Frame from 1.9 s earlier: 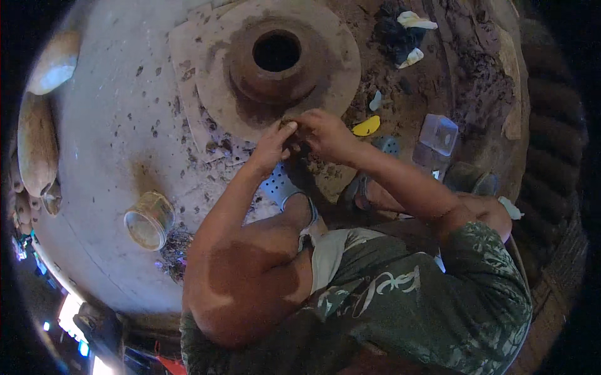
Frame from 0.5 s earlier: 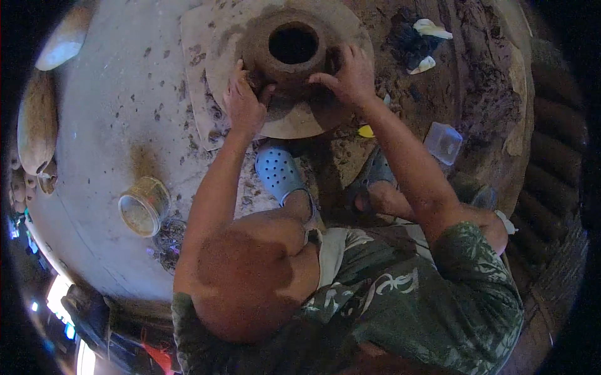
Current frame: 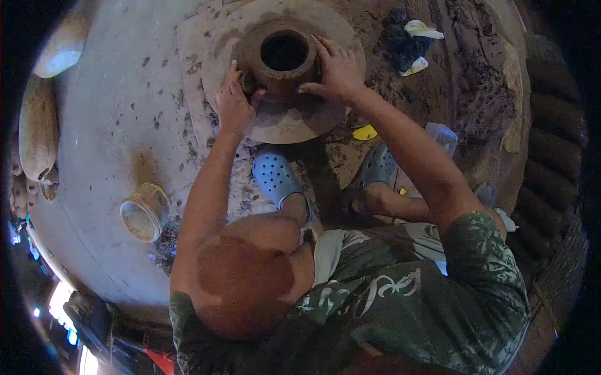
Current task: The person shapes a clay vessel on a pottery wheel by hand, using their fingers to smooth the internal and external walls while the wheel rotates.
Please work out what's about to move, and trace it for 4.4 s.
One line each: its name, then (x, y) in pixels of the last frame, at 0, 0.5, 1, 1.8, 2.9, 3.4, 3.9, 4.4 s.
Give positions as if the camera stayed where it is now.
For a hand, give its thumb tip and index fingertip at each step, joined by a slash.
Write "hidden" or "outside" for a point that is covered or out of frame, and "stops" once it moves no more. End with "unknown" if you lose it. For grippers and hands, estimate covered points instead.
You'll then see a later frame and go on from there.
small lump of clay: (247, 84) (250, 86) (257, 89) (251, 87) (268, 117) (240, 100) (248, 110) (266, 119)
left hand: (263, 89)/(234, 64) (265, 92)/(240, 72) (273, 95)/(242, 77) (266, 93)/(235, 69) (275, 117)/(260, 102) (251, 99)/(233, 80) (256, 109)/(234, 92) (278, 124)/(258, 105)
right hand: (301, 88)/(316, 37) (292, 86)/(319, 41) (291, 90)/(321, 45) (296, 91)/(315, 45) (296, 134)/(293, 100) (322, 95)/(325, 53) (321, 88)/(314, 48) (321, 99)/(323, 53)

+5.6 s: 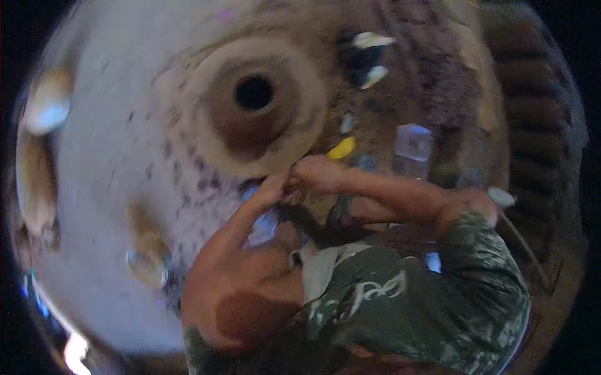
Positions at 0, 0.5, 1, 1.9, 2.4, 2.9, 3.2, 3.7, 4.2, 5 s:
small lump of clay: hidden hidden hidden hidden hidden (236, 144) (241, 136) (242, 133) (240, 134) (237, 136)
left hand: (284, 163)/(297, 181) (288, 161)/(287, 163) (277, 155)/(287, 166) (272, 155)/(280, 159) (252, 145)/(243, 141) (255, 140)/(230, 135) (261, 137)/(230, 126) (256, 135)/(228, 119) (259, 133)/(227, 118) (256, 139)/(220, 115)
right hand: (294, 188)/(293, 180) (293, 177)/(291, 167) (282, 172)/(284, 161) (287, 175)/(276, 166) (300, 140)/(299, 132) (283, 127)/(284, 120) (269, 130)/(274, 121) (258, 128)/(269, 123) (262, 124)/(283, 80) (269, 125)/(279, 81)

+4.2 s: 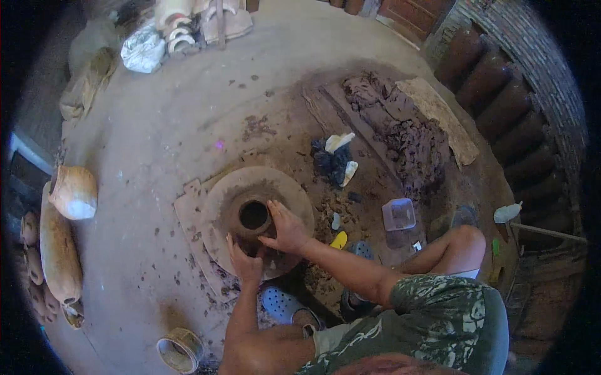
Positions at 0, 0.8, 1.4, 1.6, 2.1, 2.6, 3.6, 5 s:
brown clay pot: (254, 220) (255, 224) (253, 224) (255, 222) (254, 222) (253, 223) (254, 223) (236, 234)
small lump of clay: (248, 248) (245, 250) (246, 252) (248, 251) (251, 251) (250, 251) (283, 275) hidden
left hand: (263, 246)/(236, 236) (261, 251)/(230, 234) (262, 250)/(228, 233) (264, 249)/(230, 235) (268, 249)/(232, 239) (258, 251)/(235, 242) (277, 261)/(285, 270) (243, 279)/(215, 258)
right hand: (263, 238)/(271, 202) (268, 239)/(269, 203) (268, 237)/(270, 203) (270, 237)/(272, 202) (267, 239)/(276, 198) (260, 240)/(274, 191) (286, 279)/(280, 267) (404, 184)/(411, 184)

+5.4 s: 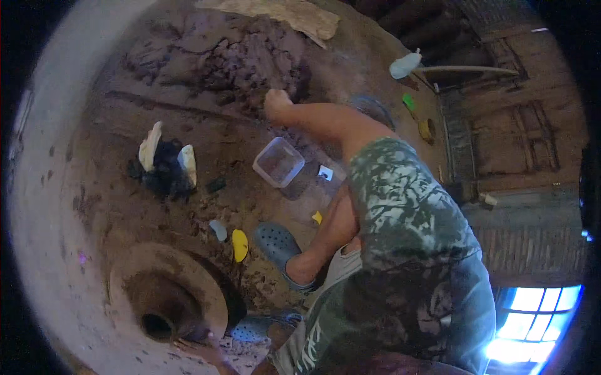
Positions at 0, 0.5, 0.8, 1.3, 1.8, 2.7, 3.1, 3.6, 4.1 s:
small lump of clay: hidden hidden hidden hidden (235, 323) (190, 323) (185, 324) stops
right hand: (277, 116)/(278, 109) (274, 114)/(278, 111) (236, 105)/(249, 99) (239, 330)/(230, 320) (236, 319)/(227, 315) (184, 317)/(182, 308) (185, 306)/(176, 289) (189, 296)/(154, 272) (189, 298)/(155, 276)

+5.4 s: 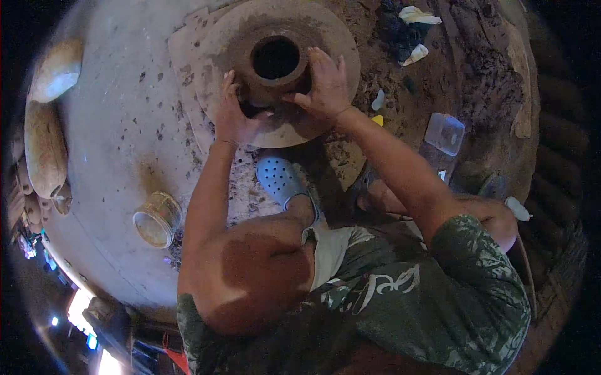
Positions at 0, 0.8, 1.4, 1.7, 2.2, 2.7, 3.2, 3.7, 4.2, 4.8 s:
small lump of clay: (247, 102) (256, 102) (262, 112) (240, 111) (247, 103) (250, 113) (248, 101) (285, 141) (300, 132) (240, 97)
left hand: (269, 111)/(236, 81) (274, 106)/(235, 86) (270, 115)/(247, 99) (251, 112)/(233, 98) (255, 110)/(238, 96) (267, 114)/(235, 97) (246, 111)/(232, 98) (283, 130)/(290, 138) (296, 123)/(302, 129) (249, 99)/(231, 88)
right hand: (284, 97)/(309, 49) (308, 96)/(309, 67) (306, 106)/(315, 62) (303, 105)/(313, 57) (303, 110)/(312, 65) (309, 105)/(309, 57) (310, 103)/(306, 65) (293, 143)/(286, 125) (305, 134)/(297, 120) (308, 72)/(308, 65)

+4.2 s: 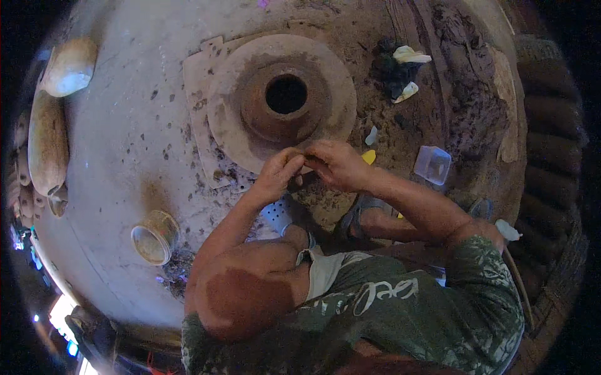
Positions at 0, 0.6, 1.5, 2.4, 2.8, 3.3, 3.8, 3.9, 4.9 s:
small lump of clay: (303, 163) (249, 126) (269, 117) (258, 111) (249, 111) (265, 115) (257, 107) (255, 104) (288, 149)
left hand: (301, 155)/(305, 160) (257, 129)/(241, 117) (290, 125)/(256, 101) (277, 125)/(257, 84) (270, 121)/(243, 84) (288, 123)/(257, 99) (277, 124)/(257, 84) (276, 123)/(259, 82) (290, 145)/(296, 151)
right hand: (308, 165)/(302, 152) (315, 110)/(315, 103) (274, 82)/(278, 87) (273, 112)/(285, 108) (289, 90)/(296, 87) (273, 78)/(279, 87) (268, 106)/(278, 103) (270, 108)/(279, 104) (298, 158)/(296, 147)

